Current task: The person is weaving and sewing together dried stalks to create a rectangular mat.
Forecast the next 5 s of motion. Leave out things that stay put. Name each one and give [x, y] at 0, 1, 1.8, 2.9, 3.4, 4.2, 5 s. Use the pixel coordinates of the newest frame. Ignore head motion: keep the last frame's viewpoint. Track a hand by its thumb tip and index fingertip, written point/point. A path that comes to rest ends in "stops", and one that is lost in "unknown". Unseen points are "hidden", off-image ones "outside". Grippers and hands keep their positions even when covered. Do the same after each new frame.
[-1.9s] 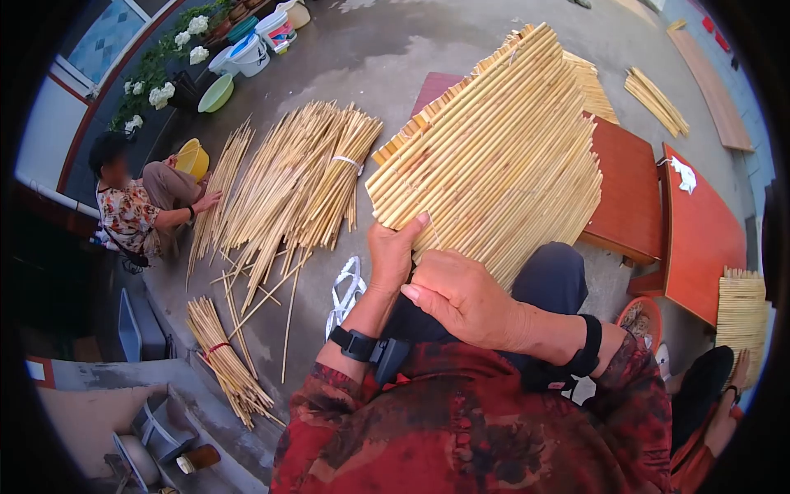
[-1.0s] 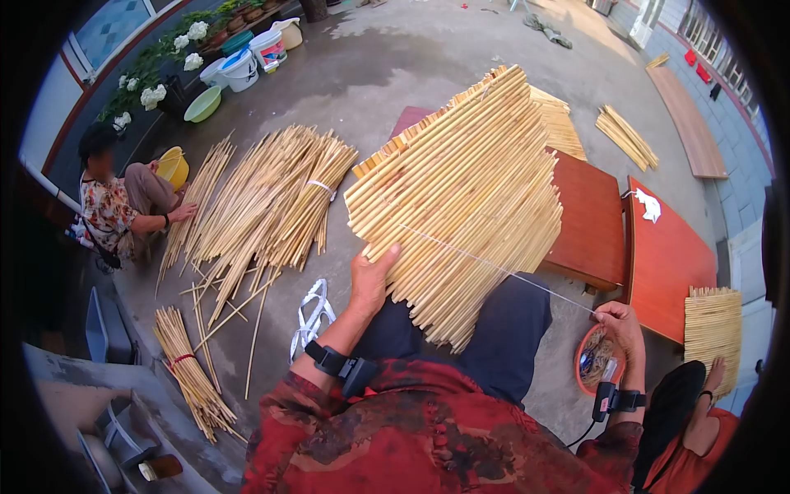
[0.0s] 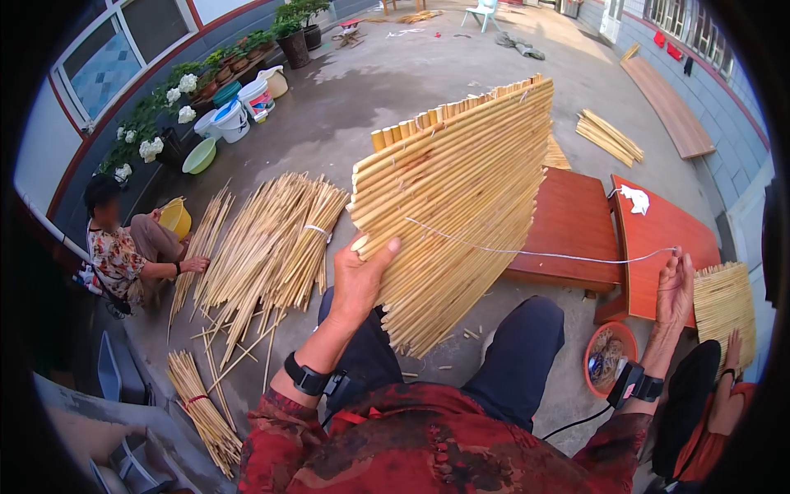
woven stalk mat: [454, 204] [476, 200] [487, 205] [537, 291] [539, 296] [537, 301] hidden
needle with white thread: [549, 254] [438, 238] [453, 251] hidden hidden hidden hidden
left hand: [397, 241]/[396, 222] [422, 261]/[421, 239] [434, 275]/[431, 252] [491, 352]/[500, 317] [499, 364]/[508, 321] [495, 363]/[507, 323] unknown
right hand: [686, 258]/[683, 252] [463, 261]/[452, 243] [478, 263]/[467, 250] unknown

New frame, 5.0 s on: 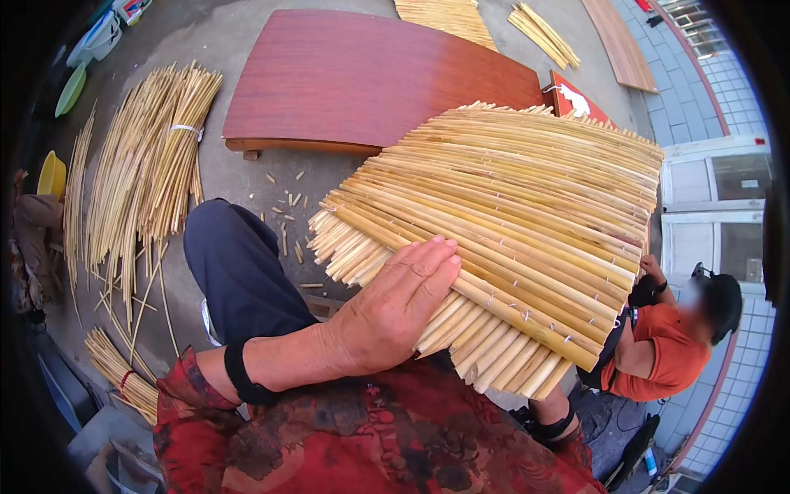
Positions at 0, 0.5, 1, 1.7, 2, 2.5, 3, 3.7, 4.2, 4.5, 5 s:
woven stalk mat: hidden hidden [510, 223] [510, 226] [507, 227] [501, 226] [499, 222] [501, 222] [505, 231] [510, 229] [539, 225]

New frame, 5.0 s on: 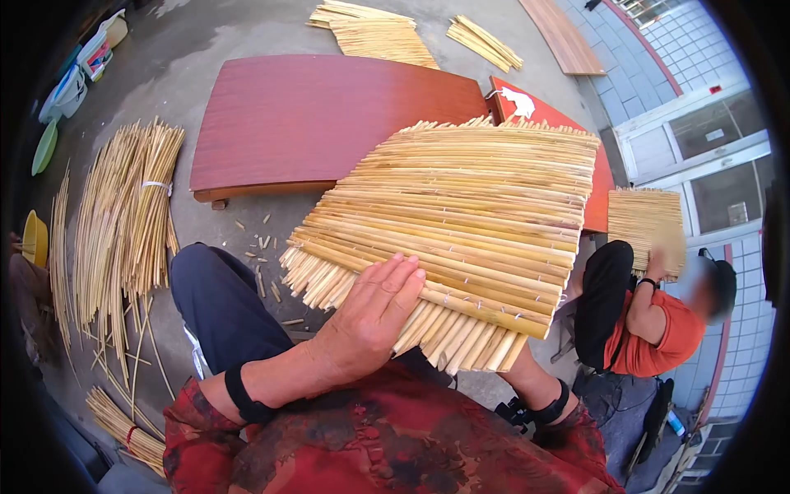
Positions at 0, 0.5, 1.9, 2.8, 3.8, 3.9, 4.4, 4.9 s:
woven stalk mat: [457, 226] [433, 229] [426, 210] [425, 234] [306, 141] [301, 146] [289, 165] [291, 166]
left hand: [385, 323]/[403, 281] [371, 318]/[398, 275] [374, 310]/[386, 263] [397, 334]/[419, 303] [256, 229]/[258, 197] [256, 229]/[258, 199] [258, 244]/[260, 220] [267, 244]/[270, 219]
right hand: [451, 319]/[442, 286] [438, 323]/[433, 292] [419, 299]/[407, 277] [537, 263]/[521, 245] [386, 134]/[368, 138] [395, 142]/[380, 155] [490, 129]/[496, 129] [495, 122]/[498, 126]

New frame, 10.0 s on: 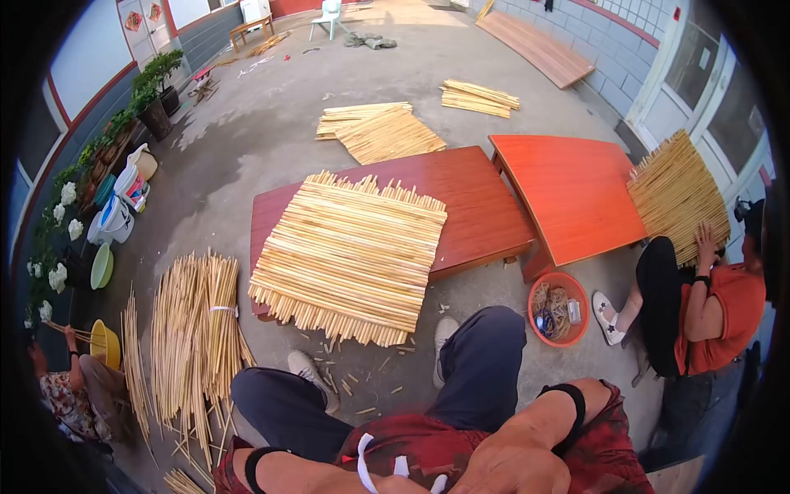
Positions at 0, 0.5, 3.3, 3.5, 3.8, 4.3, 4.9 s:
white cloth with strap: [397, 472] [371, 391] [487, 218] stops
left hand: outside [446, 429]/[459, 424] unknown
right hand: outside [498, 420]/[478, 390] unknown

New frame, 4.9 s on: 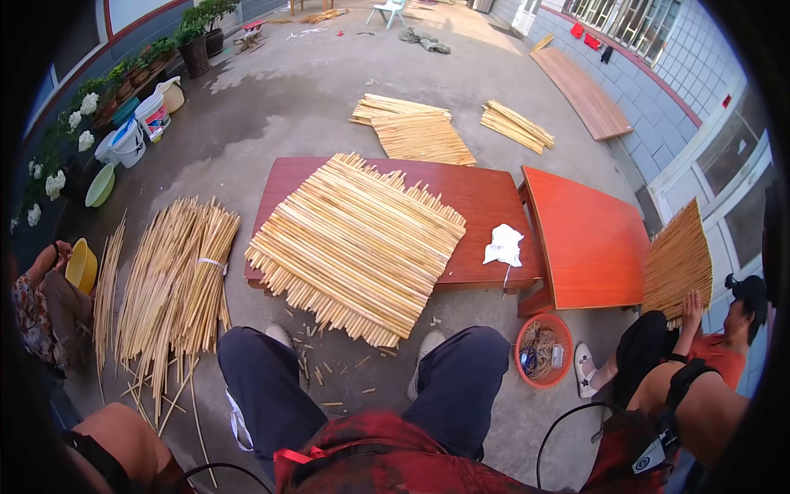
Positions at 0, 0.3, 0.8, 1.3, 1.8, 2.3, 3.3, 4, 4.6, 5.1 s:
red-handled pliers: hidden hidden hidden hidden hidden hidden [458, 401] [536, 303] [407, 335] [408, 343]

